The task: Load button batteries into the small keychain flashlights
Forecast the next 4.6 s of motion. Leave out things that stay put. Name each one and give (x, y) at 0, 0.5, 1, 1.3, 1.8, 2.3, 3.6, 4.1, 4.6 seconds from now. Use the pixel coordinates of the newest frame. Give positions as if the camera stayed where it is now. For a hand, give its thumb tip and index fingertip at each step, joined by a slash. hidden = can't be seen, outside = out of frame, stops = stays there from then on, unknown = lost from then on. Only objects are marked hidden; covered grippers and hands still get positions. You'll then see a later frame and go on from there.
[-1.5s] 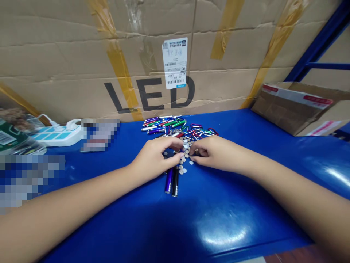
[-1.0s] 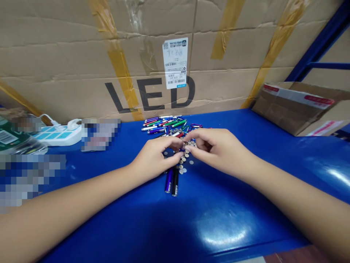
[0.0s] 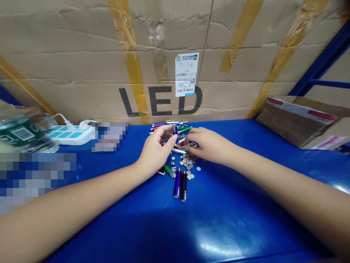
blue keychain flashlight: (175, 134) (179, 142) (185, 145) (183, 147) (186, 151) (188, 148) (183, 148) (193, 150) (187, 147)
silver flashlight end cap: hidden (190, 135) (195, 140) (194, 146) (196, 151) (197, 148) (196, 147) (195, 150) (192, 146)
left hand: (177, 137)/(176, 129) (182, 144)/(186, 136) (186, 148)/(191, 142) (185, 146)/(190, 145) (188, 153)/(194, 150) (188, 152)/(193, 148) (191, 149)/(193, 147) (182, 159)/(193, 156) (187, 150)/(190, 143)
right hand: (187, 146)/(186, 148) (191, 135)/(193, 138) (197, 138)/(197, 141) (197, 147)/(198, 150) (198, 150)/(198, 156) (195, 144)/(202, 156) (197, 145)/(205, 158) (189, 147)/(199, 163) (209, 134)/(208, 136)

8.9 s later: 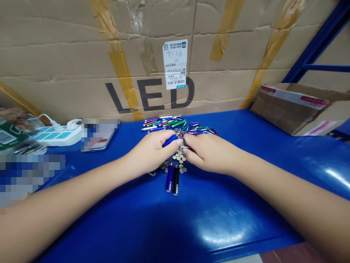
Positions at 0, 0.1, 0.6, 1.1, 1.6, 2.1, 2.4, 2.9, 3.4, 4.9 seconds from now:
blue keychain flashlight: (171, 140) (171, 140) (178, 142) (169, 127) (169, 126) hidden hidden hidden hidden hidden
black keychain flashlight: hidden hidden hidden hidden (158, 138) (159, 135) (160, 135) (181, 133) (184, 142) (184, 139)
blue carabiner clip: (183, 138) (183, 138) (185, 134) (188, 130) (185, 125) hidden hidden hidden hidden hidden
left hand: (183, 140)/(179, 148) (183, 140)/(178, 148) (183, 144)/(181, 154) (174, 129)/(173, 126) (167, 125)/(169, 124) (161, 139)/(161, 139) (163, 140)/(160, 137) (189, 139)/(186, 137) (190, 150)/(190, 148) (189, 144)/(191, 143)
right hand: (184, 149)/(186, 149) (184, 150)/(187, 148) (183, 141)/(188, 139) (190, 132)/(192, 136) (189, 125)/(189, 128) (192, 141)/(192, 145) (196, 154)/(193, 156) (203, 154)/(205, 156) (202, 152)/(204, 153) (197, 149)/(202, 151)

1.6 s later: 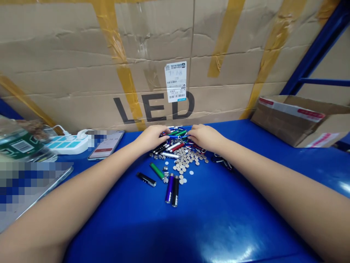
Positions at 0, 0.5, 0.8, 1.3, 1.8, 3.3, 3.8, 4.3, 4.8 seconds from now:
black keychain flashlight: (160, 148) (161, 146) (162, 145) (181, 144) (184, 152) (184, 150) (184, 149) stops
left hand: (168, 136)/(170, 135) (162, 149)/(163, 149) (164, 150)/(161, 147) (188, 150)/(186, 148) (190, 161)/(190, 159) (188, 155)/(191, 154) (187, 153)/(190, 151) stops
right hand: (189, 136)/(190, 139) (192, 152)/(192, 156) (195, 165)/(193, 166) (203, 165)/(204, 167) (202, 163)/(203, 164) (196, 160)/(201, 162) (194, 160)/(199, 163) (189, 147)/(187, 148) (195, 159)/(194, 159)

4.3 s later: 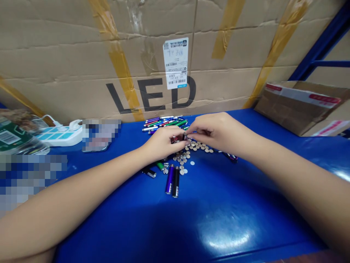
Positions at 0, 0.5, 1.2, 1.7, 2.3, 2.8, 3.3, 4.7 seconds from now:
right hand: (191, 135)/(188, 137) (196, 149)/(195, 148) (198, 160)/(196, 165) (199, 161)/(195, 167) (201, 150)/(200, 150) (195, 140)/(192, 140) (198, 138)/(190, 137) (188, 135)/(188, 135)

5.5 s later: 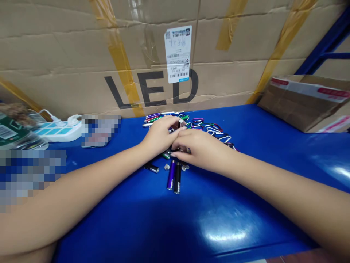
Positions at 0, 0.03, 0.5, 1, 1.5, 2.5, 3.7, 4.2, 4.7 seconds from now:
black keychain flashlight: (178, 126) (178, 126) (179, 130) (181, 130) (183, 132) (182, 130) (185, 131) (181, 128) (184, 131)
right hand: (175, 153)/(174, 154) (175, 153)/(174, 154) (190, 124)/(189, 125) (193, 124)/(193, 126) (192, 128)/(200, 137) (192, 126)/(197, 133) (190, 126)/(199, 139) (196, 128)/(200, 133) (195, 128)/(198, 136)

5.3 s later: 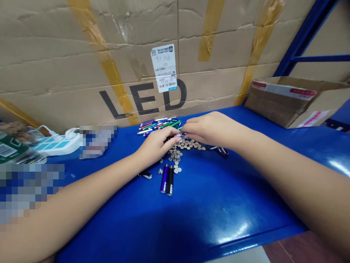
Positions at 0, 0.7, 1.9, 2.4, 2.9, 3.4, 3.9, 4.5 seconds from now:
silver flashlight end cap: (181, 134) (181, 136) (182, 136) (180, 135) (182, 136) (178, 136) (173, 131) (175, 134)
red carabiner clip: hidden hidden hidden hidden (196, 138) (183, 137) (177, 135) (178, 134)
left hand: (180, 137)/(181, 137) (179, 141)/(178, 137) (181, 140)/(182, 137) (180, 138)/(179, 135) (181, 139)/(182, 136) (178, 137)/(178, 139) (175, 130)/(173, 133) (175, 134)/(171, 141)
right hand: (186, 134)/(189, 134) (181, 137)/(192, 145) (185, 137)/(187, 139) (193, 135)/(197, 136) (202, 139)/(203, 140) (184, 139)/(189, 144) (182, 135)/(179, 129) (181, 140)/(183, 135)

